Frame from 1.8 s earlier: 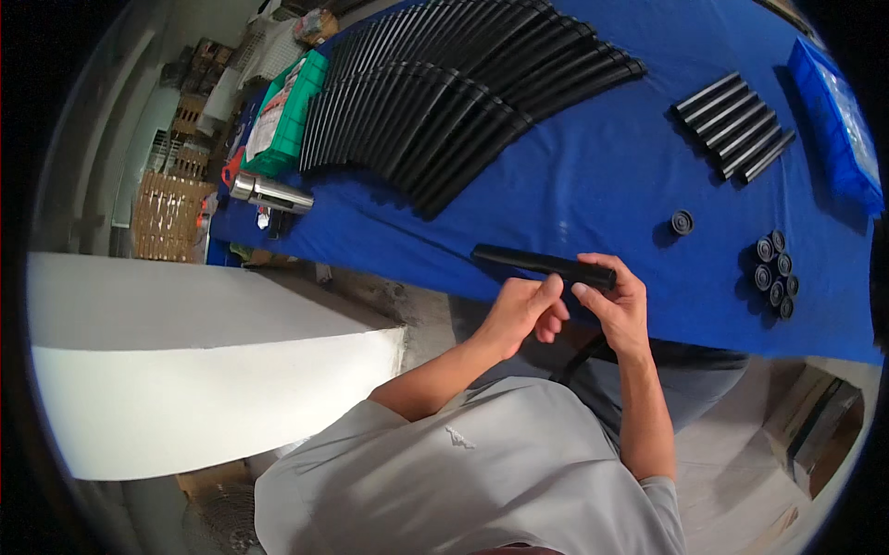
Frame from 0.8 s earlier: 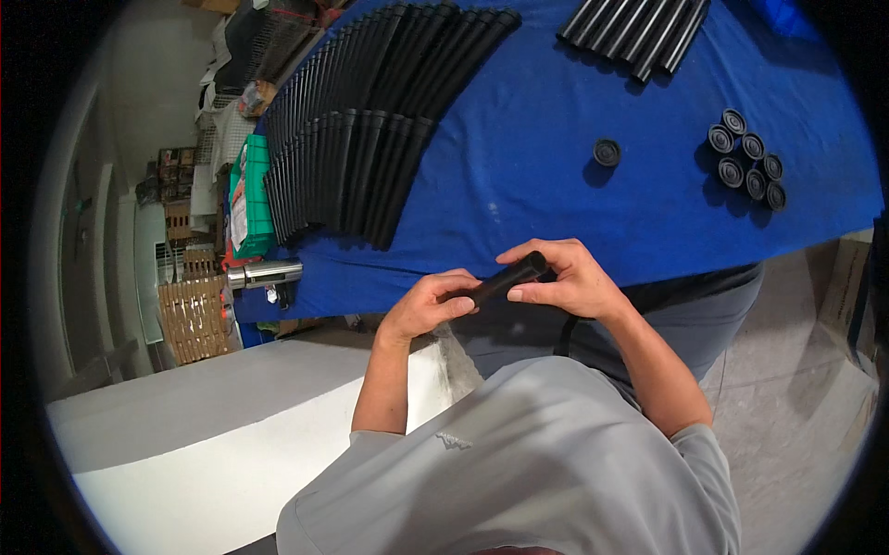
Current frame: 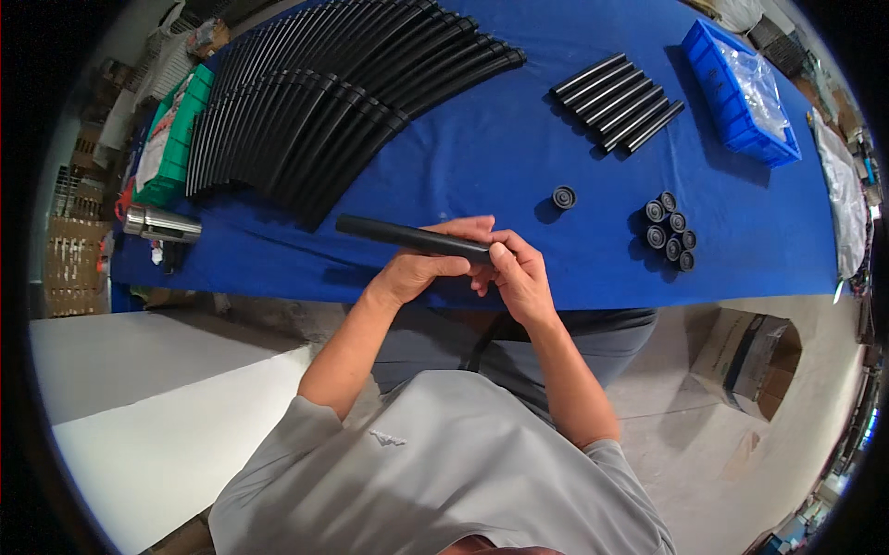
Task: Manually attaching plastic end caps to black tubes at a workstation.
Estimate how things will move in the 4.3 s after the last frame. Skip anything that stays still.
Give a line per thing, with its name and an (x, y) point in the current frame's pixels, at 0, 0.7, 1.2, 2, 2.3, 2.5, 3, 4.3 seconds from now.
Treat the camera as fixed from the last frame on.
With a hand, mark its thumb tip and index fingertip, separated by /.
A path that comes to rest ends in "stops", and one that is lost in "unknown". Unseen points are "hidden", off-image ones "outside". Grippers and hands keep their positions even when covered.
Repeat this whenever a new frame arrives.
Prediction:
black plastic tube: (420, 240) (412, 204) (435, 153) (428, 160) (420, 173) (412, 184) (416, 209) (418, 218)
black plastic end cap: (563, 198) (549, 190) (526, 153) (514, 166) (506, 171) (502, 181) (497, 191) (495, 196)
left hand: (463, 264)/(484, 229) (452, 205)/(458, 186) (468, 151)/(474, 139) (463, 161)/(467, 148) (457, 169)/(459, 158) (445, 181)/(452, 168) (374, 220)/(388, 201) (379, 239)/(386, 212)
right hand: (494, 243)/(476, 240) (542, 201)/(541, 174) (520, 165)/(515, 144) (506, 180)/(505, 158) (499, 185)/(498, 161) (490, 194)/(488, 170) (481, 208)/(479, 186) (476, 210)/(474, 194)

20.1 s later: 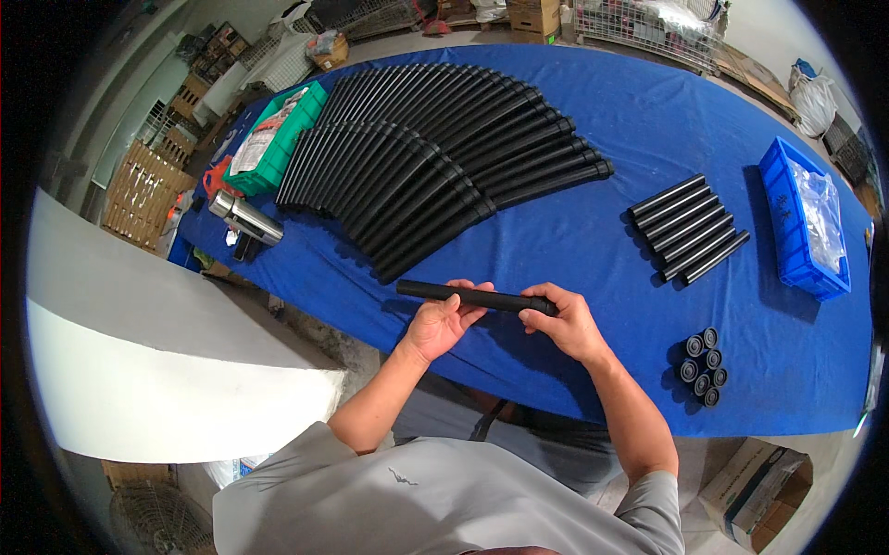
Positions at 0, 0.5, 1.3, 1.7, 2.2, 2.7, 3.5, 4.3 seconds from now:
black plastic tube: (475, 297) (495, 290) (495, 299) (438, 242) (440, 235) (440, 231) (447, 241) (447, 241)
black plastic end cap: (546, 307) (568, 294) (566, 293) (486, 217) (483, 203) (484, 204) (495, 211) (495, 211)
left hand: (454, 296)/(468, 282) (421, 278)/(444, 269) (490, 309)/(499, 286) (431, 253)/(428, 236) (416, 218)/(410, 202) (417, 223)/(412, 202) (692, 277)/(702, 259) (701, 287)/(711, 260)
right hand: (523, 311)/(522, 298) (546, 299)/(542, 285) (543, 301)/(540, 275) (562, 274)/(569, 240) (560, 274)/(568, 243) (554, 276)/(557, 252) (525, 289)/(525, 274) (533, 300)/(522, 292)

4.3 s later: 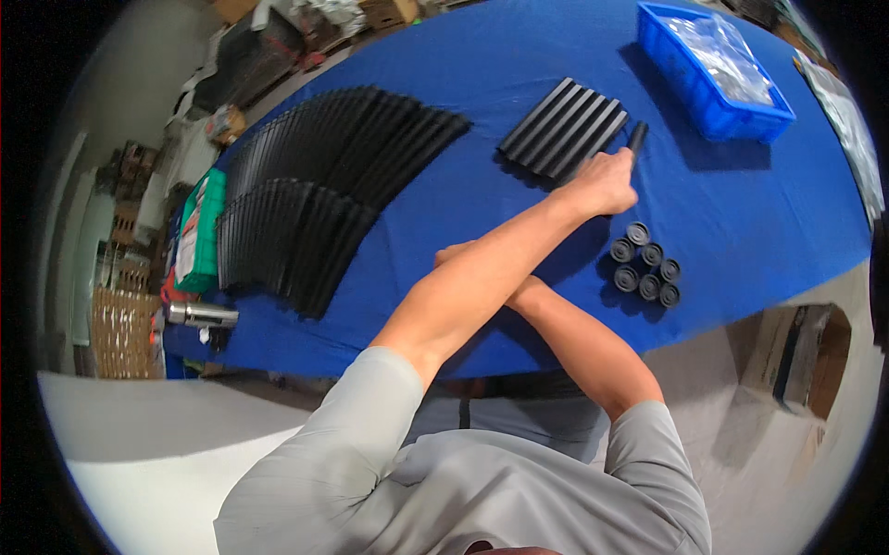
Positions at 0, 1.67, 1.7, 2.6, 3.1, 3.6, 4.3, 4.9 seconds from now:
black plastic tube: (626, 161) hidden hidden (394, 297) (394, 297) (394, 297) (404, 294) (422, 338)
black plastic end cap: (622, 251) (622, 251) (622, 251) (619, 226) (617, 215) (516, 175) (464, 198) (464, 198)
black plastic end cap: (638, 233) (638, 233) (638, 233) (637, 216) stops
left hand: (622, 189)/(623, 157) (525, 242)/(533, 207) (558, 234)/(568, 204) (628, 226)/(641, 206) (631, 235)/(633, 193) (529, 187)/(517, 157) (422, 294)/(406, 263) (412, 356)/(416, 338)
right hand: (449, 276)/(439, 273) (459, 231)/(457, 218) (463, 231)/(460, 215) (440, 239)/(442, 233) (443, 237)/(444, 231) (447, 243)/(448, 235) (466, 232)/(458, 227) (448, 337)/(405, 313)

